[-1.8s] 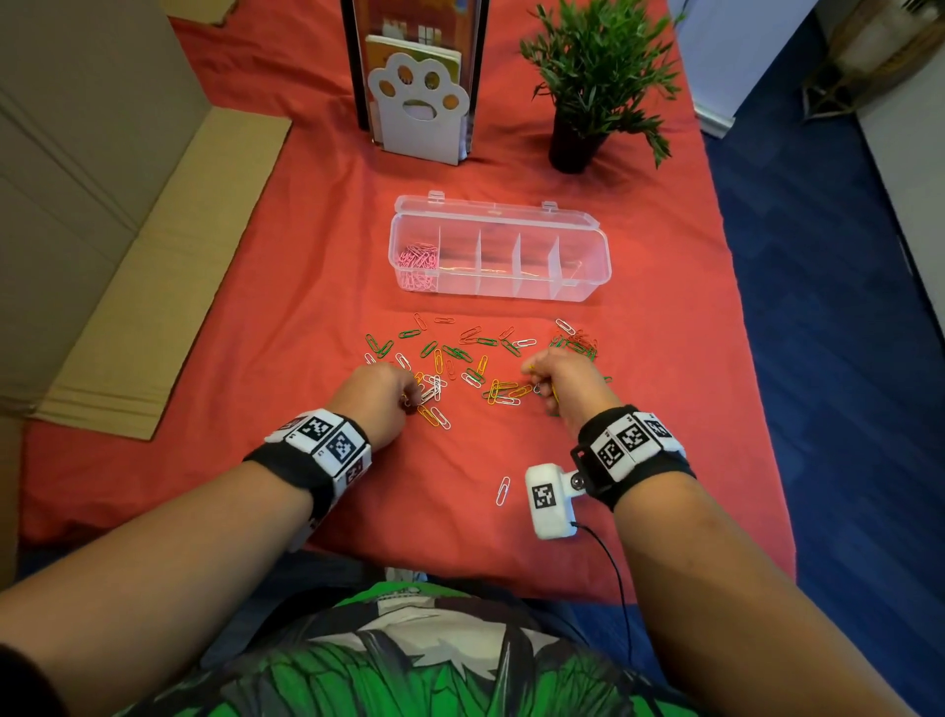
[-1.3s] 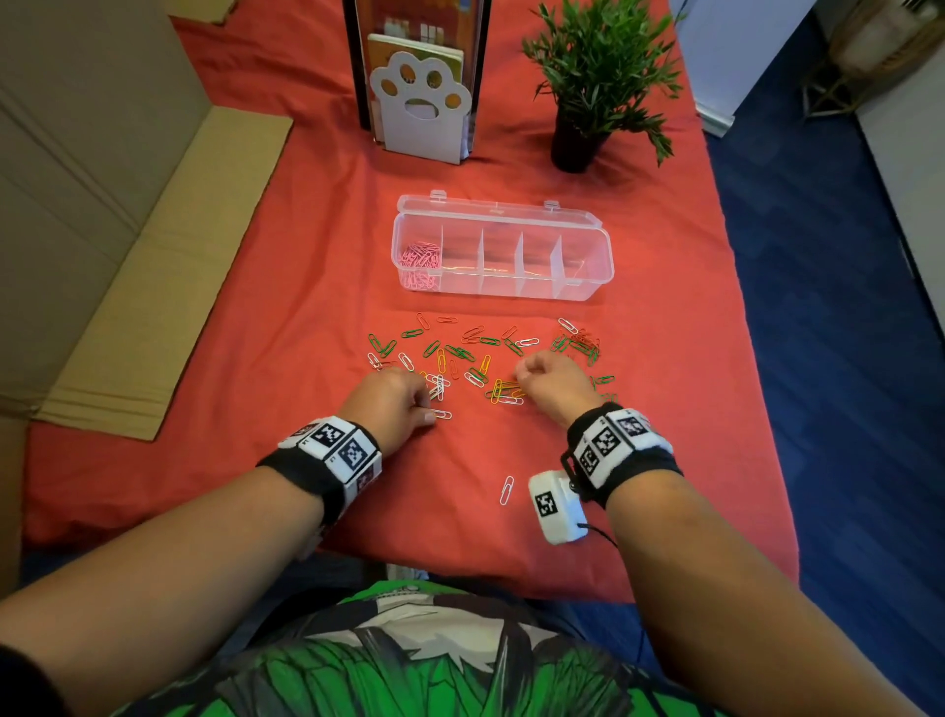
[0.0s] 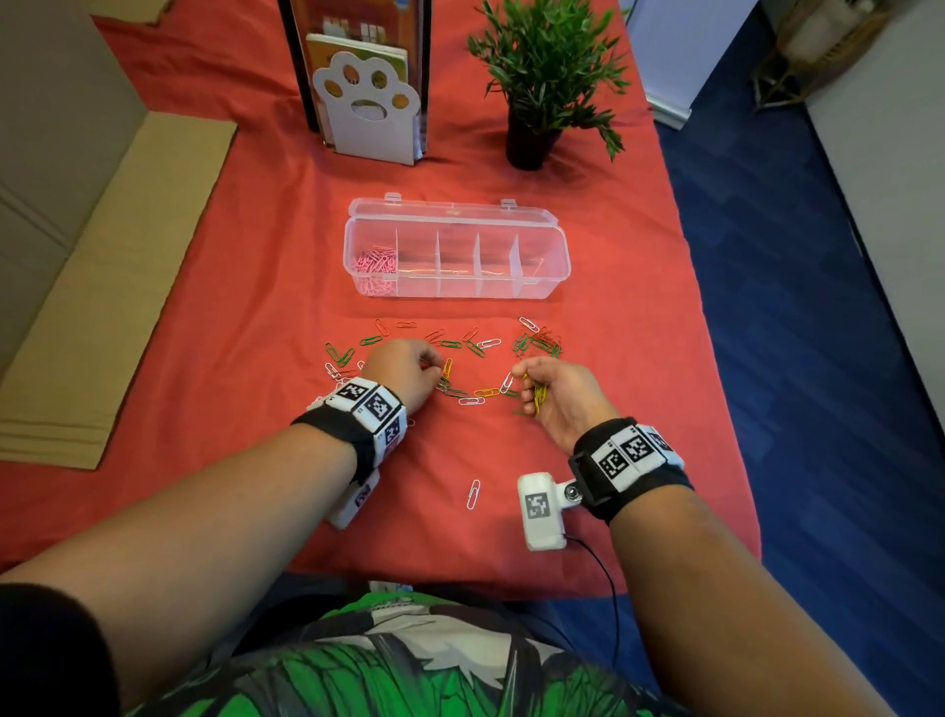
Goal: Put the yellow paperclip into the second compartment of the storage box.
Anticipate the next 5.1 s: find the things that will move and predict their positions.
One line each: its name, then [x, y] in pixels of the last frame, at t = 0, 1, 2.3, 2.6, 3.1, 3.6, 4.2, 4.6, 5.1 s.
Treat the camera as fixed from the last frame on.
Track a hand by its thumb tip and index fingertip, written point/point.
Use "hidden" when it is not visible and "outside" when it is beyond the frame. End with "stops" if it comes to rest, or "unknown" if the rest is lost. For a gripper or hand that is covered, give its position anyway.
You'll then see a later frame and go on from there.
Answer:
bunch of yellow paperclips: hidden [406, 331] [416, 266] stops
bunch of yellow paperclips: [539, 395] [512, 373] hidden hidden hidden hidden hidden hidden hidden
bunch of yellow paperclips: hidden hidden hidden hidden hidden hidden [430, 354] [461, 353] [450, 358]
left hand: [440, 366]/[442, 363] [405, 305]/[426, 305] [362, 378]/[372, 370] [365, 373]/[380, 365] [353, 393]/[366, 382] [358, 406]/[359, 397] [354, 404]/[350, 401] [355, 380]/[350, 377] [384, 387]/[384, 372]
right hand: [531, 378]/[516, 374] [485, 349]/[495, 345] [460, 267]/[435, 261] [497, 371]/[487, 368] [466, 367]/[461, 359] [398, 358]/[406, 349] [439, 353]/[426, 352] [449, 339]/[437, 338] [465, 352]/[443, 342]

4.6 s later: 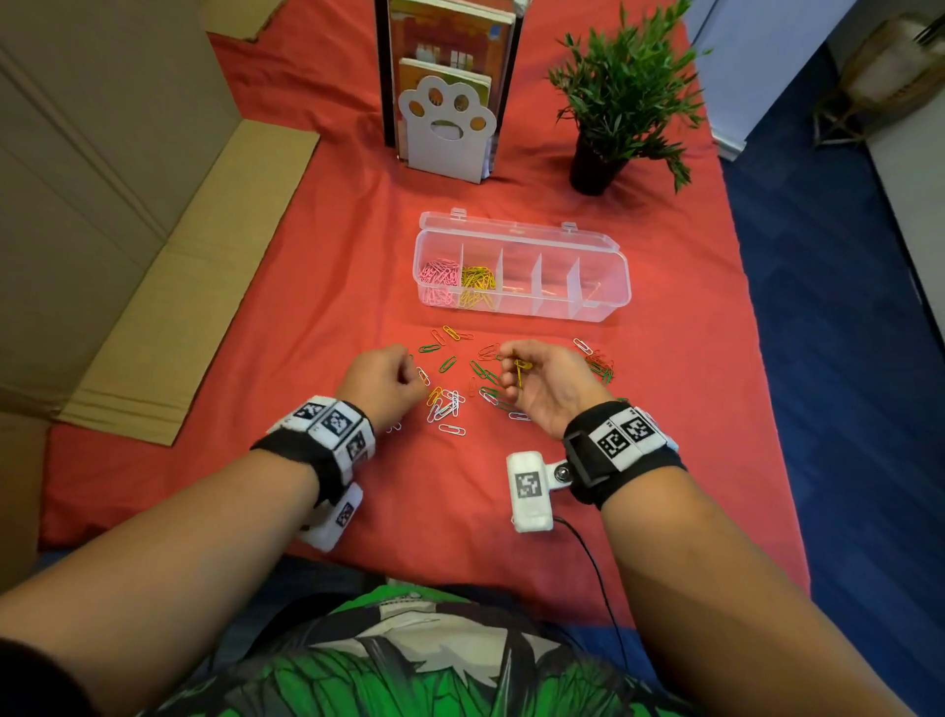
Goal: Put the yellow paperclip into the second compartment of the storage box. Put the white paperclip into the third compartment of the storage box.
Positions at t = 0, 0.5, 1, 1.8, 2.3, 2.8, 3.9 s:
bunch of yellow paperclips: [521, 370] [510, 373] [499, 376] hidden hidden hidden hidden
left hand: [416, 386]/[413, 383] [440, 395]/[441, 380] [428, 354]/[429, 358] [425, 320]/[435, 312] [404, 421]/[411, 413] [455, 431]/[461, 421] [445, 414]/[435, 406]
right hand: [511, 355]/[501, 353] [524, 369]/[505, 357] [504, 354]/[484, 353] [528, 265]/[505, 247] [483, 363]/[470, 368] [525, 490]/[526, 481] [532, 420]/[529, 410]

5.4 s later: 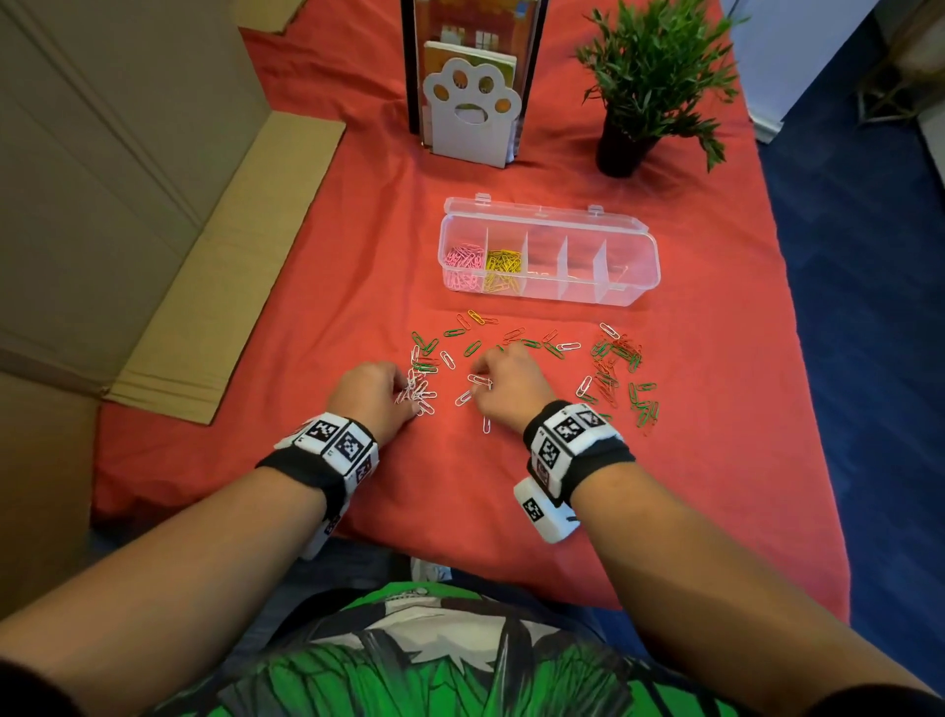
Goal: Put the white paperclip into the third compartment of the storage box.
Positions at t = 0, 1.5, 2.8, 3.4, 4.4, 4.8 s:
bunch of white paperclips: [416, 392] [441, 377] [409, 385] hidden hidden hidden
bunch of white paperclips: hidden hidden hidden hidden [475, 387] [462, 373]
left hand: [418, 404]/[404, 386] [437, 370]/[456, 365] [428, 350]/[432, 371] [420, 406]/[412, 410] [419, 388]/[412, 389] [417, 387]/[409, 391]
right hand: [473, 388]/[473, 377] [510, 393]/[496, 377] [504, 423]/[491, 407] [505, 419]/[490, 405] [474, 391]/[458, 386] [466, 389]/[455, 394]

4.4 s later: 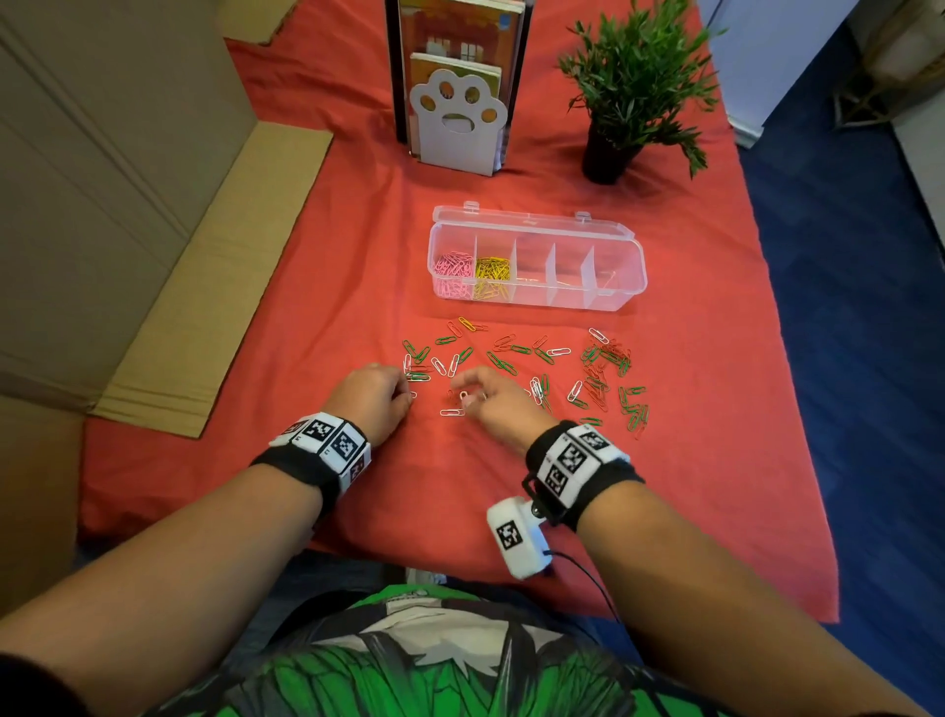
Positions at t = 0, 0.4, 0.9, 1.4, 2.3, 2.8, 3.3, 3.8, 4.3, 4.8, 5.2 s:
bunch of white paperclips: hidden hidden [382, 367] hidden hidden hidden hidden hidden hidden hidden [450, 382]
bunch of white paperclips: [467, 395] [453, 380] hidden hidden [485, 367] [505, 371] [525, 375] [543, 379] hidden hidden hidden
left hand: [410, 396]/[404, 397] [409, 396]/[401, 400] [380, 347]/[398, 342] [411, 368]/[412, 350] [414, 355]/[417, 362] [429, 375]/[417, 380] [447, 377]/[440, 386] [432, 370]/[425, 376] [459, 396]/[447, 399] [465, 395]/[448, 404] [457, 367]/[476, 371]
right hand: [465, 398]/[450, 394] [457, 396]/[447, 401] [446, 392]/[447, 400] [464, 368]/[457, 376] [476, 362]/[477, 364] [519, 354]/[520, 356] [545, 382]/[546, 385] [547, 385]/[555, 380] [562, 374]/[554, 380] [541, 354]/[542, 350] [534, 364]/[541, 357]

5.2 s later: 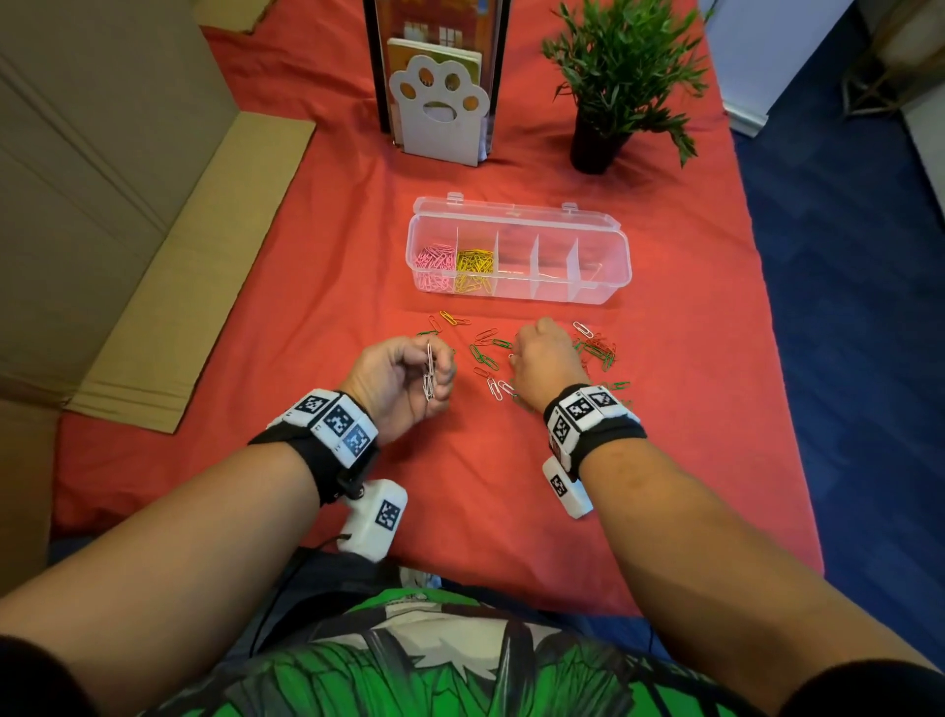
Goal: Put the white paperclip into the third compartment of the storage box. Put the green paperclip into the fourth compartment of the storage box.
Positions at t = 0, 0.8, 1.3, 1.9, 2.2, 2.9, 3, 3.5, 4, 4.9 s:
bunch of white paperclips: [430, 377] [443, 381] [450, 383] [454, 340] [510, 247] [514, 268] stops
bunch of white paperclips: hidden hidden hidden [548, 326] [578, 325] hidden hidden hidden hidden hidden
left hand: [428, 362]/[447, 366] [495, 386]/[490, 386] [457, 354]/[482, 359] [470, 310]/[480, 311] [517, 202]/[523, 207] [438, 340]/[444, 330] [441, 356]/[449, 345] [504, 394]/[518, 379] [485, 398]/[501, 397] [508, 267]/[518, 261]
right hand: [516, 358]/[523, 351] [559, 349]/[553, 347] [557, 344]/[548, 332] [542, 325]/[536, 314] [580, 305]/[572, 297] [535, 241]/[503, 226] [550, 243]/[529, 219] [585, 380]/[579, 384] [563, 363]/[565, 357] [579, 306]/[581, 295]

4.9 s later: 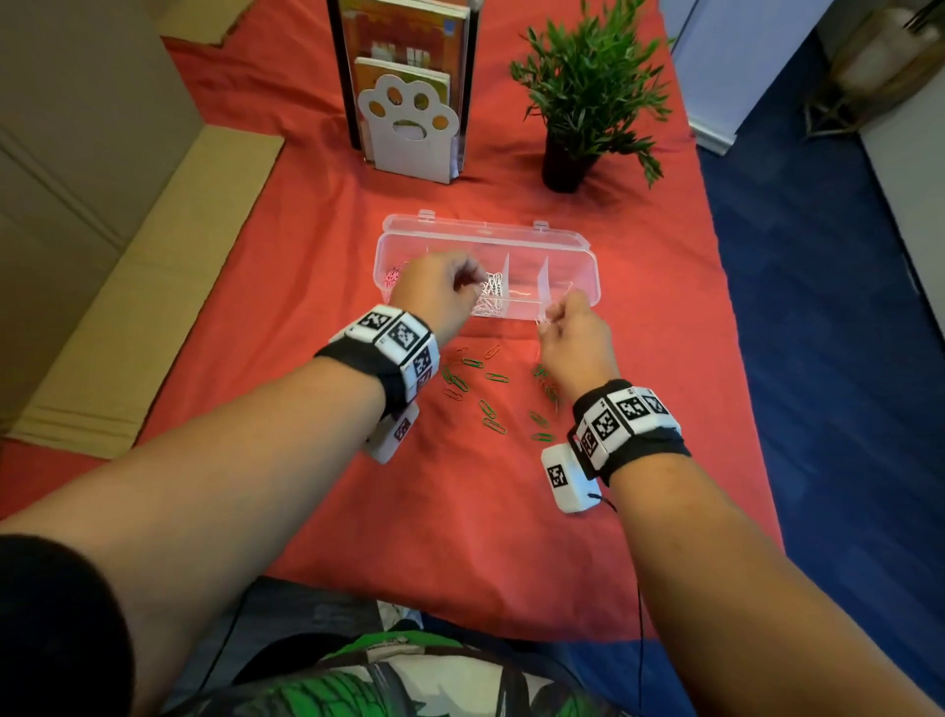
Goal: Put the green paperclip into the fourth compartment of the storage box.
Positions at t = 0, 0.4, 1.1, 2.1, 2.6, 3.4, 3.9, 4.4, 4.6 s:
bunch of green paperclips: [367, 372] [367, 372] [367, 372] [363, 372] [369, 371] [380, 370] [410, 369] [369, 377] [351, 375]
green paperclip: hidden hidden hidden [501, 442] [501, 442] [501, 442] [480, 424] hidden hidden
left hand: [475, 288]/[485, 282] [436, 273]/[451, 259] [399, 430]/[409, 423] [351, 353]/[373, 348] [389, 333]/[396, 342] [378, 353]/[390, 357] [408, 372]/[418, 350] [387, 342]/[390, 356] [354, 350]/[369, 352]
right hand: [547, 326]/[550, 315] [499, 264]/[498, 254] [492, 430]/[480, 416] [502, 375]/[496, 375] [498, 380]/[505, 365] [508, 414]/[511, 428] [467, 415]/[469, 418] [486, 358]/[479, 361] [483, 369]/[484, 356]

